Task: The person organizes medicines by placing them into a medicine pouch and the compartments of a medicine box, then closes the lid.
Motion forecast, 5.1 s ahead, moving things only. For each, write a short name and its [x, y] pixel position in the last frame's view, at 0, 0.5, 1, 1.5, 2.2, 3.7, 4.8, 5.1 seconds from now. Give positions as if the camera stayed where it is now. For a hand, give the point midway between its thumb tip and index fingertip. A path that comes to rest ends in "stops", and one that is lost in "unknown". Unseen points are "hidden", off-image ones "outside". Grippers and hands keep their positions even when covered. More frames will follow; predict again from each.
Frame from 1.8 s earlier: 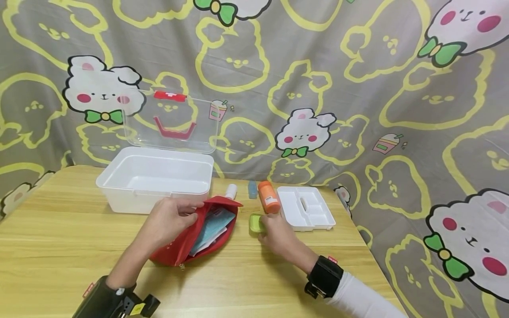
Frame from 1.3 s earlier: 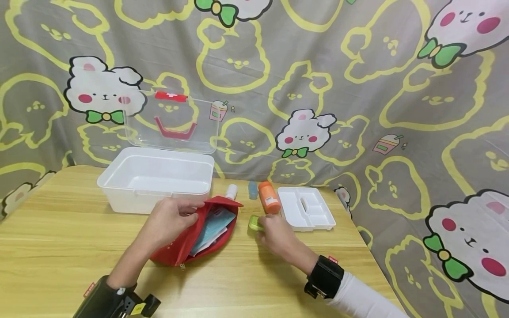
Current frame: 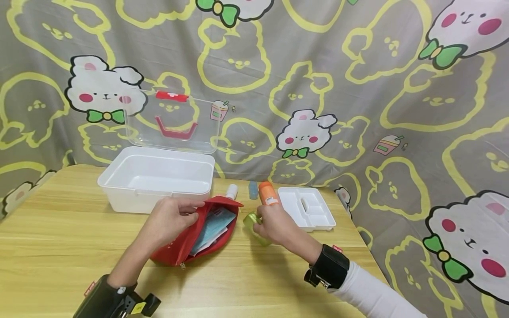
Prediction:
green pill case: [254, 228] [251, 229] [240, 228] [228, 224] [220, 223] [210, 234] [208, 227] [208, 228]
right hand: [259, 225] [253, 223] [243, 221] [234, 218] [228, 218] [217, 234] [207, 226] [205, 227]

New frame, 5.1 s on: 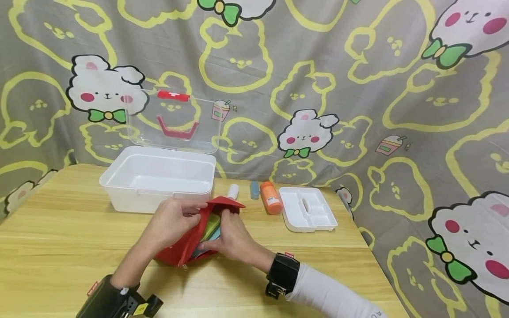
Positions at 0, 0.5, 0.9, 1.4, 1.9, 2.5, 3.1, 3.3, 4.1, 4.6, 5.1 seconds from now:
green pill case: [209, 228] [210, 229] [230, 219] stops
red zippered pouch: [194, 234] [194, 234] [196, 234] [197, 234] [198, 234] [203, 231] [209, 227] [212, 225] [226, 214] [228, 218] [230, 224]
left hand: [200, 213] [201, 213] [201, 213] [201, 213] [201, 214] [202, 212] [199, 223] [191, 231] [189, 210] [186, 201] [190, 202]
right hand: [207, 227] [206, 228] [217, 224] [237, 213] [235, 208] [240, 209] [246, 205] [248, 202] [266, 208] [272, 213] [275, 215]

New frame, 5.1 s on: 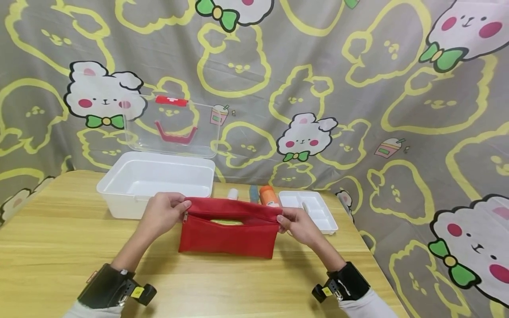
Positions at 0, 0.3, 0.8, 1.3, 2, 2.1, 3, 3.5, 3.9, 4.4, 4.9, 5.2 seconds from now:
red zippered pouch: [230, 229] [231, 229] [229, 230] [228, 229] [232, 226] [232, 226] [230, 224] [230, 224] [231, 224] [230, 225] [225, 224] [221, 221]
left hand: [189, 208] [193, 208] [195, 211] [196, 209] [196, 206] [196, 207] [199, 210] [198, 211] [197, 210] [194, 209] [187, 205] [179, 204]
right hand: [275, 219] [278, 222] [274, 215] [238, 222] [195, 236] [196, 233] [195, 220] [196, 219] [199, 219] [218, 219] [246, 220] [264, 218]

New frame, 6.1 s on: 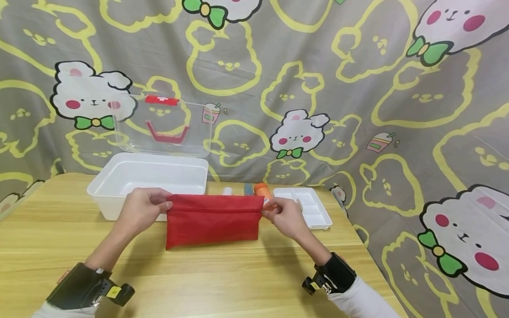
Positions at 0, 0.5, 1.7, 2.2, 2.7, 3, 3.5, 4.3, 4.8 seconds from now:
red zippered pouch: [215, 220] [215, 221] [217, 226] [216, 228] [213, 197] [207, 168] [184, 129] [151, 152] [151, 166]
left hand: [171, 203] [172, 204] [172, 213] [170, 215] [162, 182] [154, 148] [126, 102] [96, 130] [102, 148]
right hand: [264, 213] [260, 215] [259, 218] [261, 220] [261, 194] [258, 167] [239, 133] [200, 153] [199, 168]

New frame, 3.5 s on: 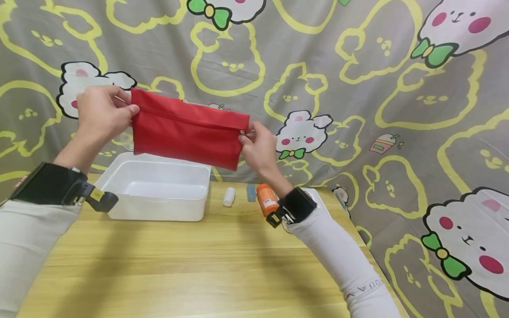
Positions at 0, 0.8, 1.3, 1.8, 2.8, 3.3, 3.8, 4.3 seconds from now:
red zippered pouch: [188, 130] [155, 152] [155, 166] [157, 170] [157, 182] stops
left hand: [131, 102] [101, 129] [107, 148] [111, 155] [115, 173] stops
right hand: [242, 133] [204, 153] [202, 168] [203, 166] [191, 173] [191, 172] [192, 175] [191, 176]

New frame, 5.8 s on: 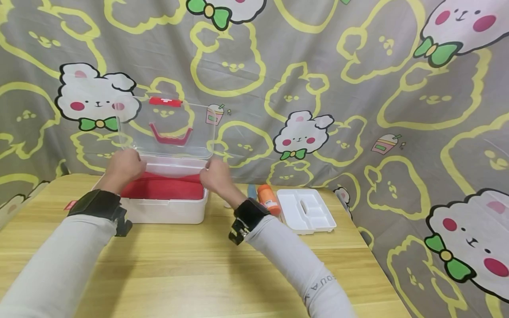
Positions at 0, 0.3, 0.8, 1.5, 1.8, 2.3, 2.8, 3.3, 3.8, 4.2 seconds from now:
white compartment tray: [305, 210] [305, 210] [305, 210] [305, 211] [306, 211] [309, 209] [300, 200] [273, 204] [248, 223] [241, 237]
left hand: [136, 167] [151, 158] [175, 162] [188, 175] [189, 180] [189, 182] [193, 183] [204, 189] [212, 212] [206, 222]
right hand: [208, 174] [240, 167] [291, 183] [309, 204] [310, 206] [314, 204] [302, 196] [276, 198] [252, 216] [240, 231]

